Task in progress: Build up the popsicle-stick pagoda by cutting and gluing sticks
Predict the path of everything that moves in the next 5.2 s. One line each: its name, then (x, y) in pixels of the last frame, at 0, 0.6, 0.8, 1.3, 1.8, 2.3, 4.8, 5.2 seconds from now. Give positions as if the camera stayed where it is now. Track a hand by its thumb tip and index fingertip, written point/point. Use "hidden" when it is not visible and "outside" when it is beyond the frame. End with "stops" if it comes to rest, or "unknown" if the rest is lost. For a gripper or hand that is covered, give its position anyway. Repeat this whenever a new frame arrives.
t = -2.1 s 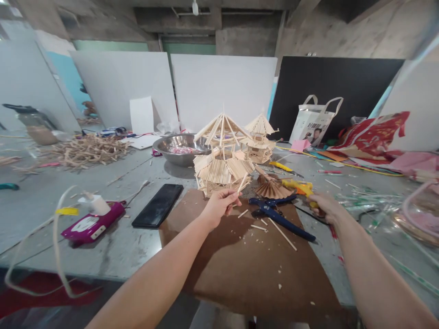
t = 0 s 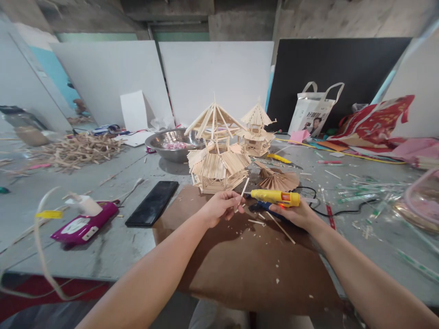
yellow hot glue gun: (276, 197) (279, 195) (280, 194) (282, 192) (284, 190) (282, 192) hidden (286, 191)
right hand: (270, 208)/(267, 202) (272, 205)/(270, 200) (273, 204)/(272, 200) (274, 201)/(271, 195) (276, 197)/(275, 195) (273, 202)/(271, 195) unknown

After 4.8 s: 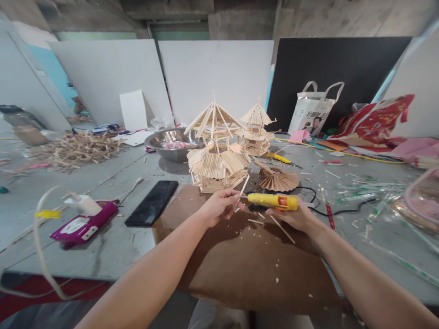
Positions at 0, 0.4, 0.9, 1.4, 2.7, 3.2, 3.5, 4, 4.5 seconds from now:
yellow hot glue gun: hidden (286, 190) (263, 126) (203, 103) (201, 106) (200, 107) (200, 108) (220, 95) (251, 111)
thin wooden stick: (244, 187) (238, 183) (183, 140) (185, 125) (188, 128) (190, 127) (191, 128) (194, 125) (195, 125)
left hand: (241, 195)/(244, 197) (236, 193)/(238, 195) (183, 153)/(188, 155) (182, 133)/(186, 136) (185, 132)/(187, 135) (189, 132)/(191, 136) (189, 133)/(191, 137) (192, 133)/(194, 136) (192, 133)/(195, 134)

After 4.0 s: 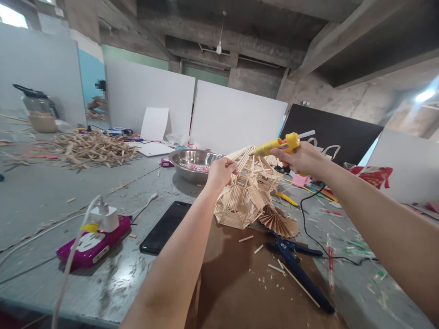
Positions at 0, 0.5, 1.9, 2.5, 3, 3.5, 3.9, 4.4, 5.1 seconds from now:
yellow hot glue gun: (280, 145) (305, 164) (320, 220) (319, 229) (328, 223) (331, 222) (327, 221) (325, 224) (324, 226)
short wooden stick: (246, 239) (246, 239) (246, 239) (246, 239) (246, 239) (248, 236) (250, 235) (239, 191) (236, 161)
left hand: (237, 164)/(236, 167) (238, 165)/(238, 165) (238, 165)/(240, 163) (243, 165)/(238, 159) (270, 161)/(267, 162) (268, 241)/(264, 240) (251, 239)/(246, 236) (245, 199)/(242, 204) (239, 163)/(237, 168)
right hand: (271, 152)/(283, 162) (296, 165)/(301, 177) (329, 216)/(315, 226) (326, 222)/(313, 232) (336, 222)/(323, 225) (339, 220)/(327, 222) (334, 220)/(321, 222) (331, 221)/(319, 223) (328, 223)/(316, 224)

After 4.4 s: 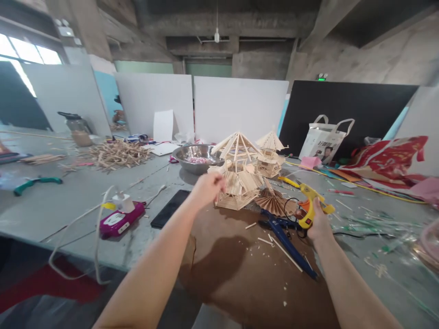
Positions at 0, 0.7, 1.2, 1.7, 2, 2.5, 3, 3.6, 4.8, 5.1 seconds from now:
yellow hot glue gun: (311, 201) (309, 202) (310, 203) (313, 199) (313, 198) (317, 198) (378, 205) (290, 201) stops
short wooden stick: (224, 176) (221, 150) (222, 150) (246, 218) (253, 222) (242, 225) stops
left hand: (227, 183)/(226, 187) (223, 151)/(221, 156) (222, 151)/(221, 156) (240, 214)/(239, 217) (251, 223)/(249, 224) (282, 250)/(284, 248) (278, 250)/(282, 249) (278, 248)/(280, 248) (278, 255)/(281, 252) (280, 255)/(281, 253)
right hand: (316, 198)/(307, 201) (312, 199)/(304, 202) (313, 199)/(305, 202) (317, 196)/(308, 199) (318, 195)/(308, 200) (321, 194)/(310, 199) (358, 201)/(345, 201) (285, 205)/(289, 206) (281, 191)/(279, 191) (287, 183)/(286, 184)

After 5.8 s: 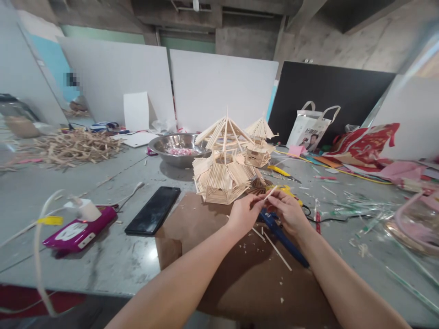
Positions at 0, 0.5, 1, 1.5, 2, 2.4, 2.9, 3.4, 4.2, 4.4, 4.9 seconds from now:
thin wooden stick: (269, 195) (268, 197) (200, 148) (206, 142) (209, 141) (209, 142) (209, 142) (209, 141) (199, 150) (229, 171) (254, 199)
left hand: (265, 202)/(265, 202) (261, 205)/(261, 209) (198, 151)/(203, 156) (206, 146)/(207, 152) (208, 147)/(207, 151) (206, 147)/(207, 152) (206, 148)/(207, 152) (207, 148)/(207, 152) (199, 158)/(202, 162) (229, 177)/(231, 181) (252, 205)/(252, 211)
right hand: (268, 197)/(266, 195) (265, 202)/(261, 206) (260, 209)/(258, 215) (260, 209)/(259, 216) (260, 209)/(259, 217) (259, 210)/(259, 218) (259, 211)/(259, 218) (259, 210)/(259, 218) (290, 189)/(286, 194) (301, 191)/(300, 195) (289, 196)/(290, 194)

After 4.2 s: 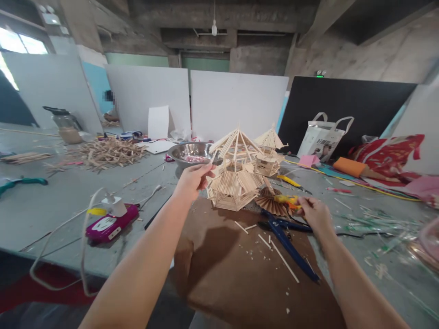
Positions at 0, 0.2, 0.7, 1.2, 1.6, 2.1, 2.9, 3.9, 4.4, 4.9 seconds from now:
yellow hot glue gun: (289, 202) (289, 202) (294, 200) (302, 191) (299, 196) (283, 205) (279, 209) (280, 208) (283, 205) (286, 203)
thin wooden stick: (213, 158) (239, 177) (262, 205) (261, 206) (260, 204) (252, 203) stops
left hand: (213, 164)/(215, 168) (239, 182)/(241, 187) (260, 212)/(260, 217) (258, 211)/(259, 215) (255, 208)/(257, 212) (250, 204)/(253, 208) stops
right hand: (299, 198)/(296, 203) (311, 201)/(310, 206) (298, 206)/(300, 204) (297, 202)/(300, 201) (290, 202)/(292, 206) (279, 214)/(276, 210) (277, 215)/(276, 215) (277, 215)/(276, 214) (280, 212)/(277, 209) (284, 209)/(282, 209)

